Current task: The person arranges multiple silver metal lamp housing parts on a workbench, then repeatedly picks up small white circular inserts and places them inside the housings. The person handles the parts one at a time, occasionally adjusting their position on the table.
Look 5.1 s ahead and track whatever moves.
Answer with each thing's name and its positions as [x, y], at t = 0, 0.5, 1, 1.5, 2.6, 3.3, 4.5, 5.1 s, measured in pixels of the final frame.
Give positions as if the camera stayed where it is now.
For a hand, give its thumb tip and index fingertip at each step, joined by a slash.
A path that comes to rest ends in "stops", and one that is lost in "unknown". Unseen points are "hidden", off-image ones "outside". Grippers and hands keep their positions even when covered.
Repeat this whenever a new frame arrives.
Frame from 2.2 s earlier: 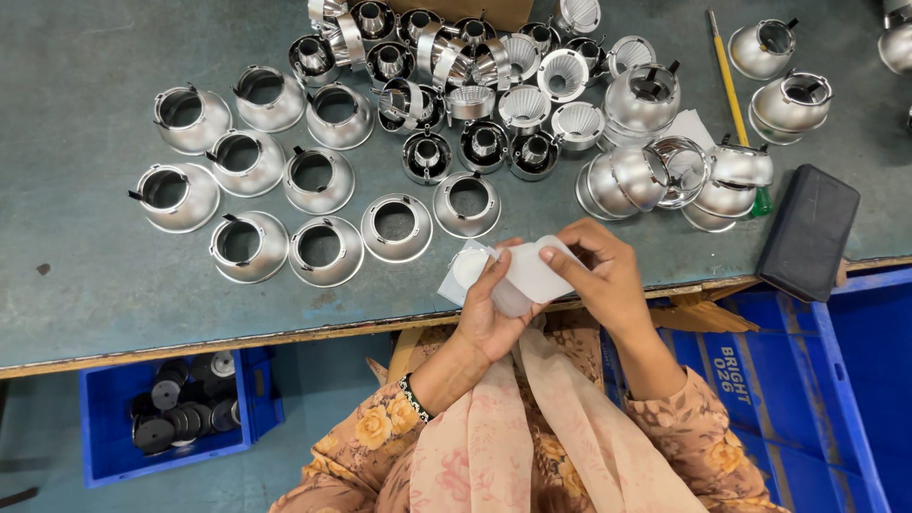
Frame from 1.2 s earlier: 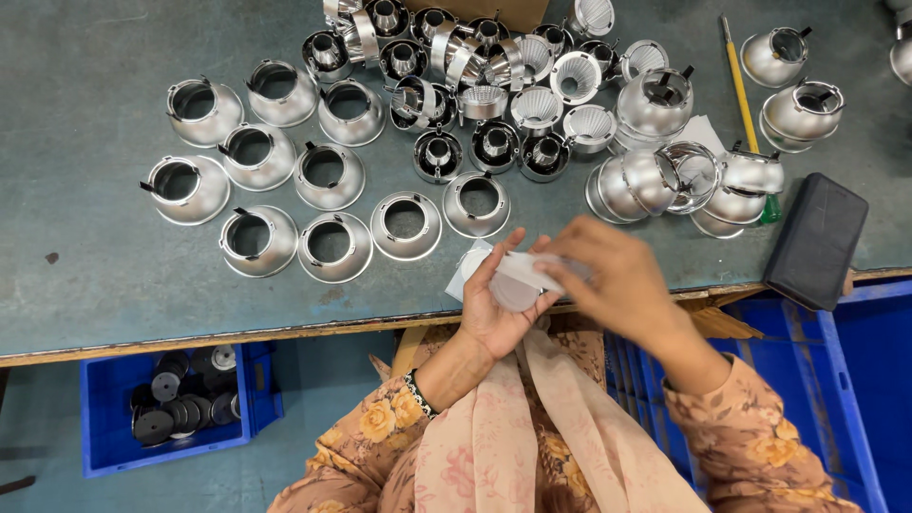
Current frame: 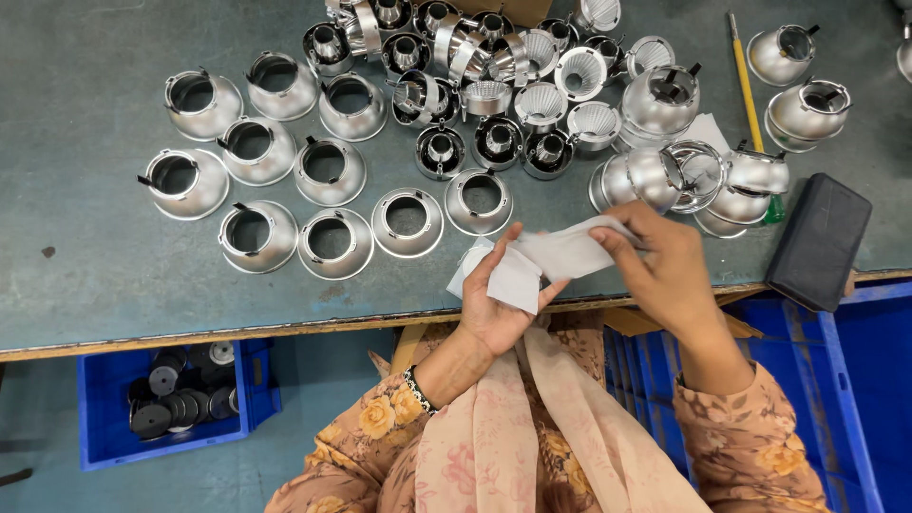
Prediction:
translucent white round inserts: hidden hidden [516, 286] [517, 292] [529, 304] [534, 307] [540, 309] [545, 320]
small bunch of white paper liners: [573, 251] [608, 289] [577, 307] [575, 295] [588, 291] [588, 289] [592, 296] [591, 299]
left hand: [497, 245]/[518, 226] [498, 241]/[519, 224] [496, 241]/[523, 230] [500, 245]/[524, 233] [538, 263]/[546, 260] [548, 273]/[560, 268] [543, 268]/[567, 258] [563, 290]/[574, 281]
right hand: [602, 230]/[604, 220] [625, 249]/[621, 238] [546, 300]/[550, 290] [571, 269]/[577, 264] [600, 265]/[596, 250] [616, 254]/[617, 253] [618, 264]/[621, 265] [621, 264]/[623, 262]

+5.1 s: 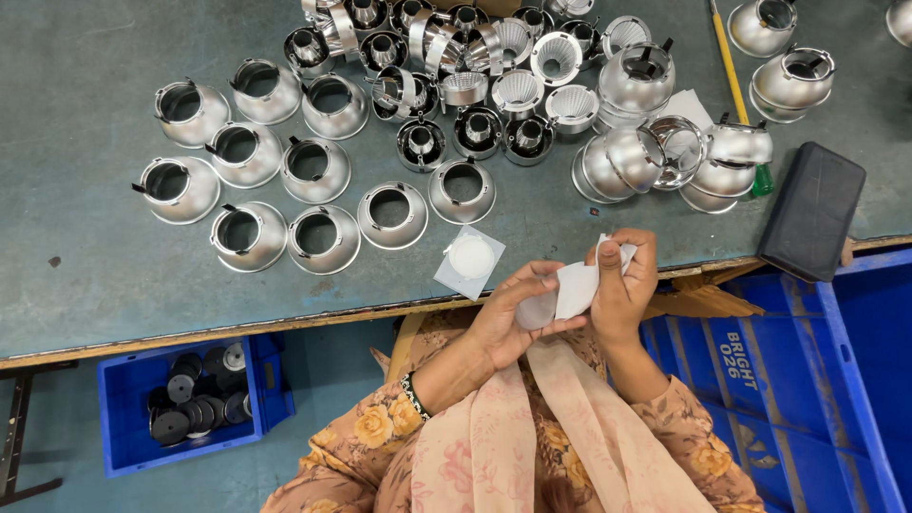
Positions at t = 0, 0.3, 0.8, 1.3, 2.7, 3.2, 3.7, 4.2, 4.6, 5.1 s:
translucent white round inserts: [534, 309] [527, 301] [470, 283] [453, 251] hidden hidden hidden hidden hidden [490, 246]
small bunch of white paper liners: [579, 285] [613, 273] [585, 310] [592, 328] [571, 341] [508, 360] [535, 353] [551, 344] [571, 330] [568, 324]
left hand: [550, 279]/[562, 268] [532, 273]/[540, 261] [459, 242]/[480, 234] [469, 265]/[466, 224] [457, 294]/[499, 252] [474, 290]/[500, 258] [465, 286]/[493, 259] [475, 269]/[502, 256] [496, 265]/[523, 248] [568, 347]/[586, 290]
right hand: [606, 248]/[610, 246] [648, 229]/[640, 229] [596, 264]/[589, 271] [603, 279]/[595, 288] [577, 289]/[569, 296] [491, 314]/[483, 280] [523, 304]/[511, 288] [560, 294]/[552, 297] [598, 286]/[582, 290] [605, 277]/[582, 297]

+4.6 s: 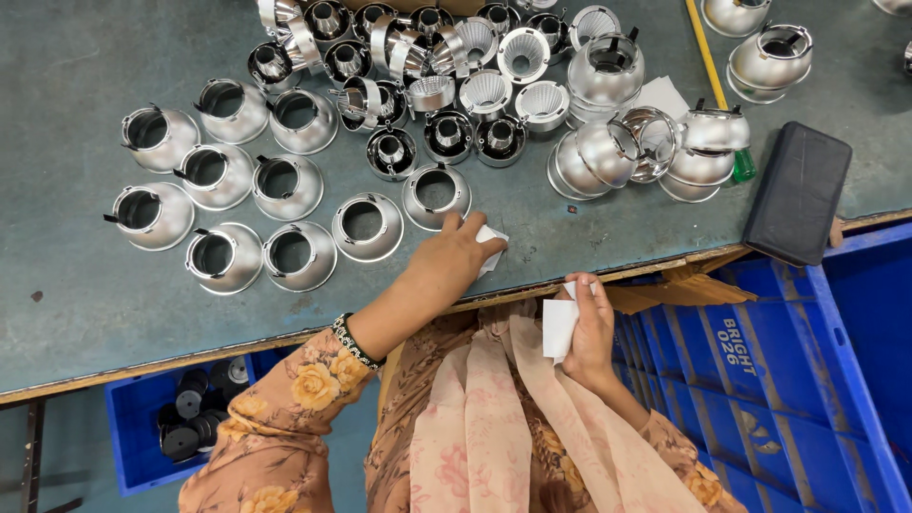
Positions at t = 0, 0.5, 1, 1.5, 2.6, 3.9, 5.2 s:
small bunch of white paper liners: [560, 325] [554, 321] [563, 318] [539, 299] [551, 307] hidden hidden
left hand: [479, 265]/[505, 246] [553, 346]/[568, 287] [565, 329]/[570, 288] [525, 300]/[538, 287] [539, 313]/[547, 295] [557, 362]/[563, 333] [533, 319]/[538, 303]
right hand: [584, 279]/[569, 283] [590, 269]/[568, 291] [596, 283]/[566, 278] [570, 300]/[549, 284] [546, 326]/[547, 303] [666, 233]/[686, 214] [717, 102]/[726, 68]

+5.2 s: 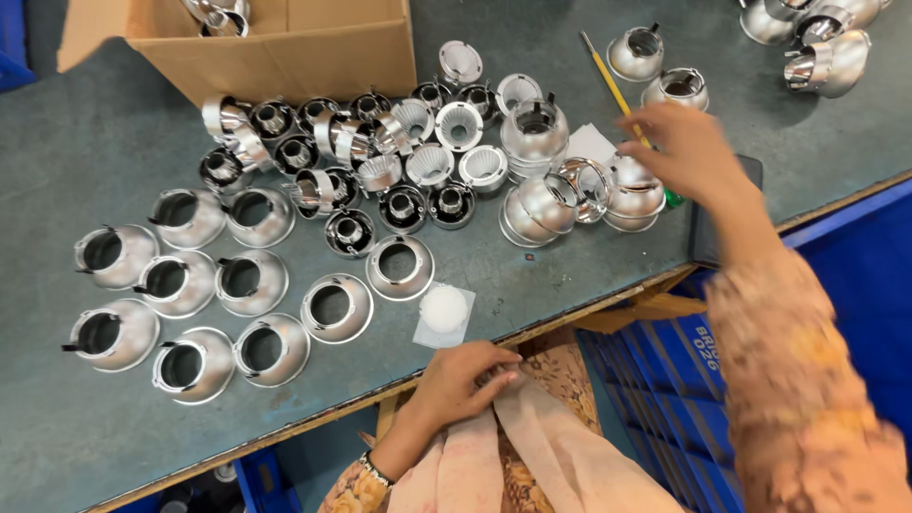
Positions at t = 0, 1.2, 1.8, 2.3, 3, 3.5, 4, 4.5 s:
stack of white paper squares with inserts: [590, 145] [605, 169] [510, 357] [513, 378] [496, 398] [517, 430] [456, 400] [480, 372]
left hand: [510, 376]/[512, 359] [500, 372]/[502, 357] [501, 361]/[505, 317] [506, 389]/[507, 351] [502, 411]/[495, 389] [506, 454]/[509, 425] [459, 402]/[465, 390] [473, 376]/[478, 348]
right hand: [627, 154]/[627, 125] [605, 196]/[602, 136] [519, 367]/[509, 316] [521, 380]/[504, 351] [521, 399]/[500, 372] [548, 433]/[532, 433] [599, 373]/[577, 365] [559, 358]/[526, 335]

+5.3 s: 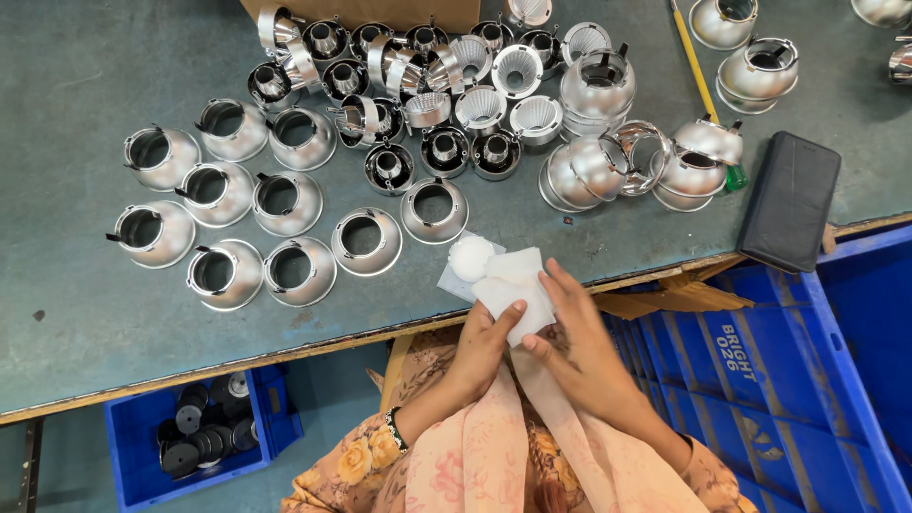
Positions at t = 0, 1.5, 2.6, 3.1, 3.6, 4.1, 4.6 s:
stack of white paper squares with inserts: [514, 295] [536, 321] [554, 354] [517, 317] [570, 297] [562, 323] [546, 303]
left hand: [518, 302]/[523, 288] [542, 340]/[537, 305] [556, 370]/[548, 341] [520, 328]/[517, 300] [545, 300]/[559, 293] [541, 315]/[557, 299] [508, 285]/[531, 273]
right hand: [529, 343]/[542, 281] [554, 314]/[564, 304] [709, 271]/[726, 264] [706, 272]/[720, 266] [577, 374]/[627, 280] [540, 353]/[572, 297] [549, 343]/[563, 258]

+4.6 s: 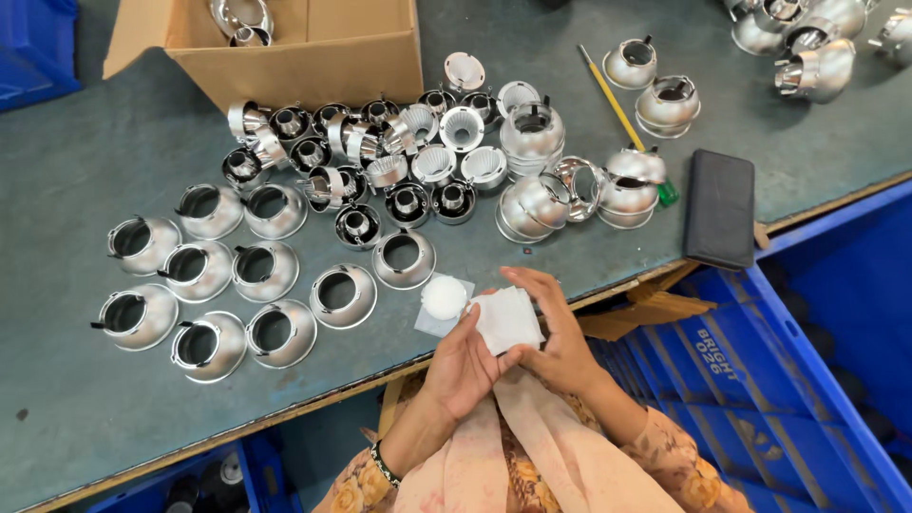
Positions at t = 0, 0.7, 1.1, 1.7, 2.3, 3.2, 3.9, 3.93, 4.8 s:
stack of white paper squares with inserts: [506, 321] [501, 311] [506, 314] [496, 318] [491, 318] [486, 320] [481, 327] [481, 325] [489, 346]
left hand: [471, 310]/[491, 297] [492, 317]/[483, 295] [498, 322]/[486, 298] [504, 325]/[497, 299] [477, 314]/[485, 294] [464, 308]/[480, 289] [456, 302]/[473, 304] [455, 302]/[474, 304] [467, 313]/[485, 306]
right hand: [509, 353]/[513, 276] [520, 316]/[521, 291] [517, 320]/[530, 294] [517, 315]/[518, 308] [511, 307]/[512, 299] [502, 337]/[491, 294] [501, 352]/[508, 318] [501, 351]/[510, 312] [497, 356]/[485, 320]

